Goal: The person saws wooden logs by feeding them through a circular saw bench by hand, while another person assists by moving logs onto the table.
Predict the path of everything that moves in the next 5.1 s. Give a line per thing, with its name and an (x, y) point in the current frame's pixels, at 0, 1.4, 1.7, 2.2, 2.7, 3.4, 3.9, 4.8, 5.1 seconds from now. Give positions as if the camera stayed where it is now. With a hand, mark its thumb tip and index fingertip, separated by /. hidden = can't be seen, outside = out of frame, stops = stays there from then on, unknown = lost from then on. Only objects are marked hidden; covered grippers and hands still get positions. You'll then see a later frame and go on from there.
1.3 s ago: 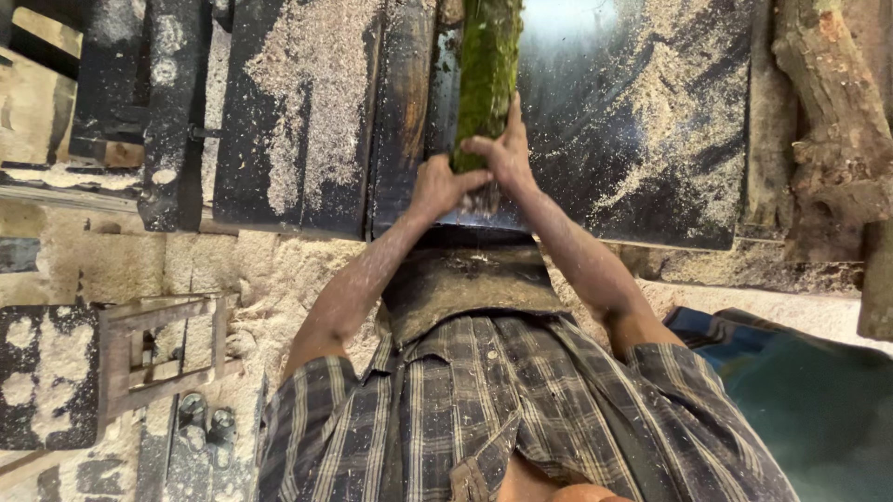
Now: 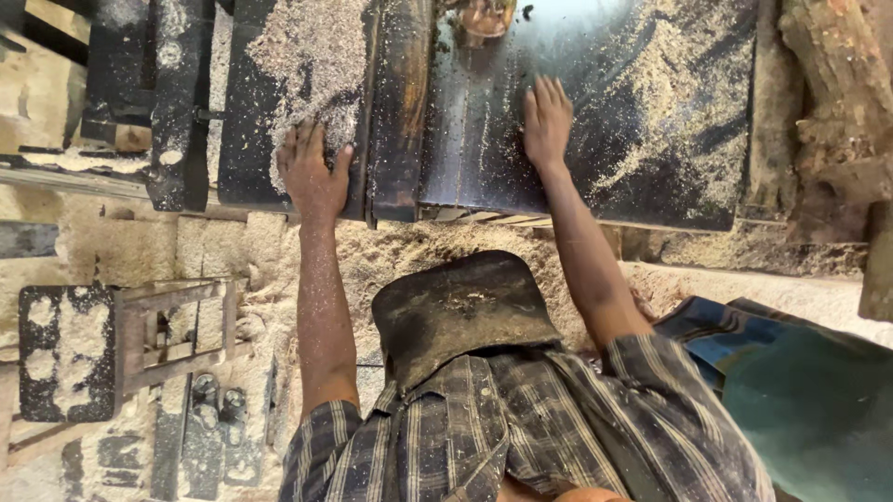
dark mossy log with a pale lichen patch: (487, 17) (606, 101) (552, 177) (497, 257) (484, 253) (479, 161) (473, 55) (709, 144) (709, 144)
left hand: (348, 145)/(317, 125) (424, 165)/(383, 129) (506, 303)/(480, 244) (477, 440)/(463, 355) (468, 436)/(452, 353) (466, 339)/(455, 280) (456, 257)/(448, 196) (472, 153)/(453, 118) (480, 151)/(470, 122)
right hand: (534, 93)/(543, 76) (559, 144)/(629, 107) (504, 271)/(569, 222) (468, 394)/(528, 334) (462, 392)/(523, 332) (463, 291)/(518, 233) (462, 199)/(516, 147) (470, 186)/(504, 148) (485, 285)/(504, 244)

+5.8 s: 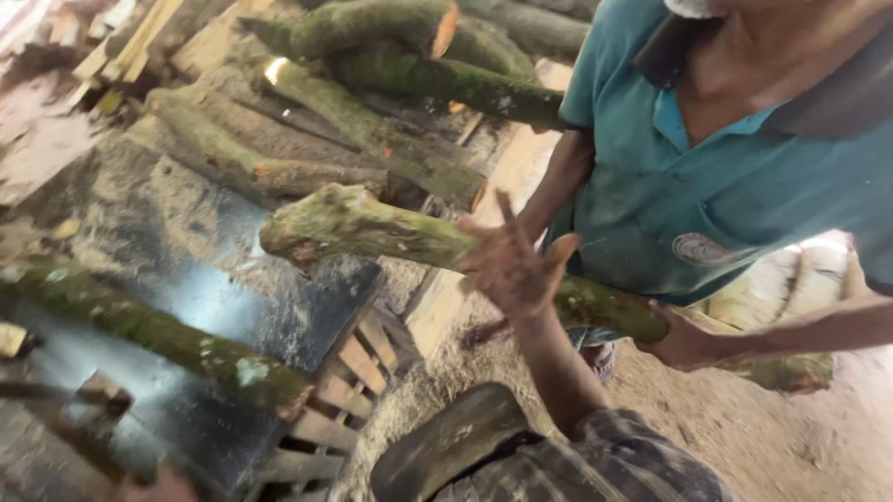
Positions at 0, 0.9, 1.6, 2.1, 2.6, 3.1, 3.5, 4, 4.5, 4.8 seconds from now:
dark mossy log with a pale lichen patch: (154, 332) (154, 332) (198, 446) outside outside (251, 499) (190, 423) (67, 377) (81, 375) (67, 364)
left hand: (179, 450)/(140, 468) (244, 489)/(249, 482) (310, 417)/(286, 445) outside outside outside (434, 479)/(359, 493) (304, 411)/(233, 426) (266, 397)/(211, 418) (275, 397)/(221, 412)
right hand: (578, 241)/(499, 201) (412, 228)/(357, 218) (433, 420)/(395, 409) outside/(360, 419) outside/(350, 464) outside/(375, 444) (423, 481)/(376, 434) (328, 416)/(265, 377) (309, 365)/(291, 324) (430, 219)/(436, 206)

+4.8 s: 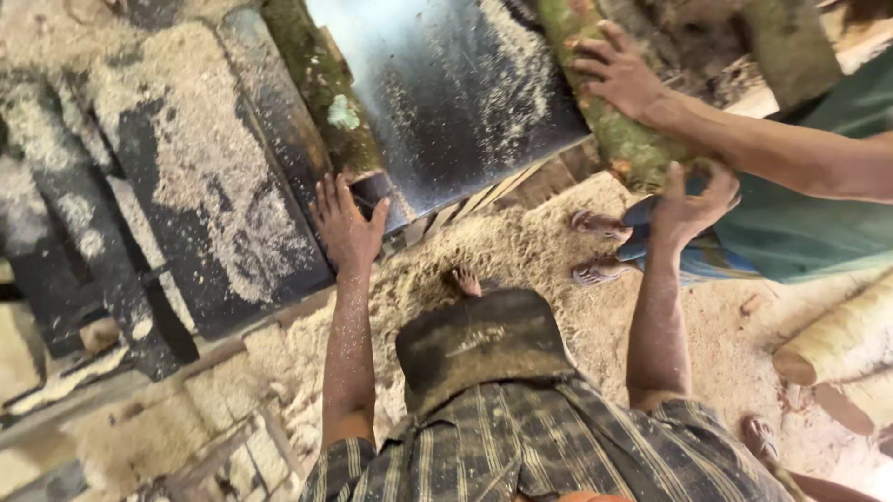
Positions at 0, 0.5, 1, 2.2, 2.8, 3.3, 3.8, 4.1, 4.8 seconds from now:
crooked light green log with knots: (607, 91) (601, 67) (520, 134) (420, 234) (474, 254) (454, 226) (417, 178) (389, 135) (439, 262)
left hand: (386, 202)/(336, 175) (378, 198)/(334, 170) (519, 231)/(478, 204) (488, 355)/(428, 316) (457, 433)/(450, 358) (404, 438)/(372, 352) (364, 319)/(309, 267) (364, 272)/(307, 227) (526, 458)/(488, 431)
right hand: (668, 162)/(696, 159) (674, 141)/(692, 141) (568, 239)/(595, 223) (473, 324)/(447, 318) (496, 401)/(481, 358) (429, 315)/(428, 308) (382, 242)/(378, 253) (368, 192)/(357, 204) (485, 304)/(445, 301)

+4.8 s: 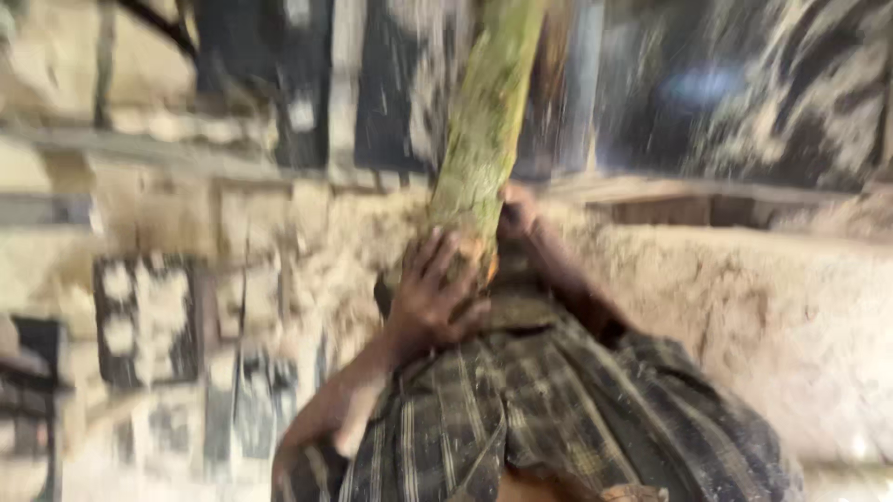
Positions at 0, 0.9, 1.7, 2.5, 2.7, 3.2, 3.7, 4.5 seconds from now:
crooked light green log with knots: (488, 125) (469, 189) (456, 179) (443, 94) (441, 83) (441, 92) (428, 45) outside
left hand: (485, 301)/(469, 252) (457, 284)/(482, 262) (453, 337)/(438, 255) (442, 237)/(432, 178) (442, 221)/(429, 166) (444, 230)/(443, 183) (426, 159)/(423, 132) (443, 51)/(431, 26)
right hand: (504, 191)/(469, 179) (483, 293)/(504, 241) (452, 328)/(494, 247) (452, 222)/(484, 158) (451, 201)/(480, 136) (451, 215)/(478, 149) (439, 164)/(457, 93) (453, 3)/outside

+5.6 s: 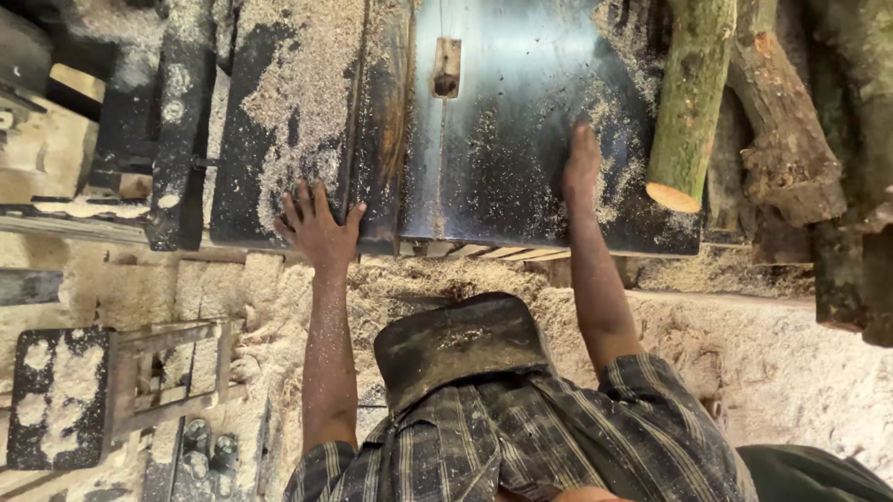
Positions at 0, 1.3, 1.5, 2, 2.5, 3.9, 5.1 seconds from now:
crooked light green log with knots: hidden (484, 243) (484, 226) (488, 208) (520, 142) (508, 241) (496, 236)
left hand: (361, 206)/(316, 183) (441, 410)/(433, 370) (440, 380)/(433, 344) (429, 340)/(432, 313) (436, 280)/(451, 254) (467, 401)/(453, 351) (465, 359)/(450, 327)
right hand: (585, 126)/(583, 122) (458, 372)/(504, 331) (460, 341)/(505, 307) (477, 303)/(504, 273) (704, 233)/(843, 154) (483, 359)/(534, 317) (481, 318)/(520, 282)

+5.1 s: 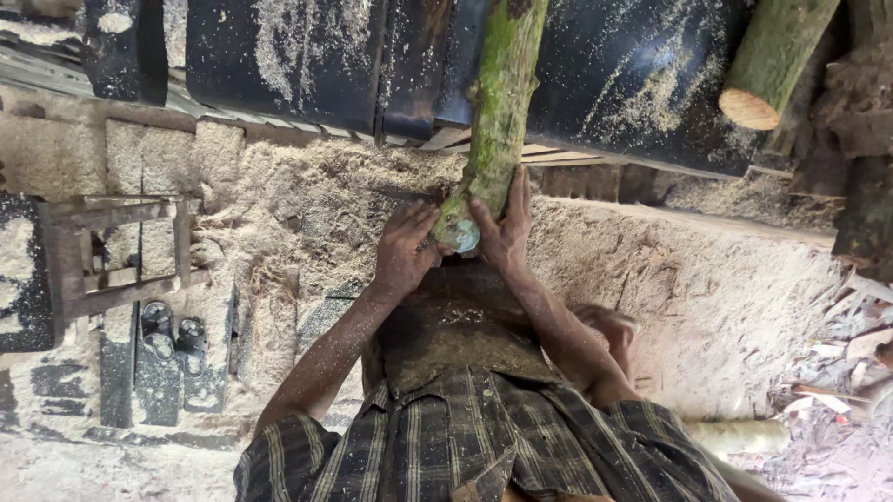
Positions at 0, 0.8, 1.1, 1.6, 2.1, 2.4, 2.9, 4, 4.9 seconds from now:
crooked light green log with knots: (500, 112) outside outside outside outside outside (549, 106) (474, 1) outside
left hand: (451, 249)/(435, 214) (474, 68)/(459, 44) (478, 38)/(461, 9) (464, 14)/outside (442, 51)/(415, 8) (440, 82)/(413, 45) (502, 272)/(487, 224) (448, 137)/(428, 104) (458, 68)/(428, 23)
right hand: (473, 206)/(518, 170) (521, 10)/outside outside outside outside outside (493, 182)/(566, 134) (435, 48)/(495, 2) (756, 54)/(853, 43)

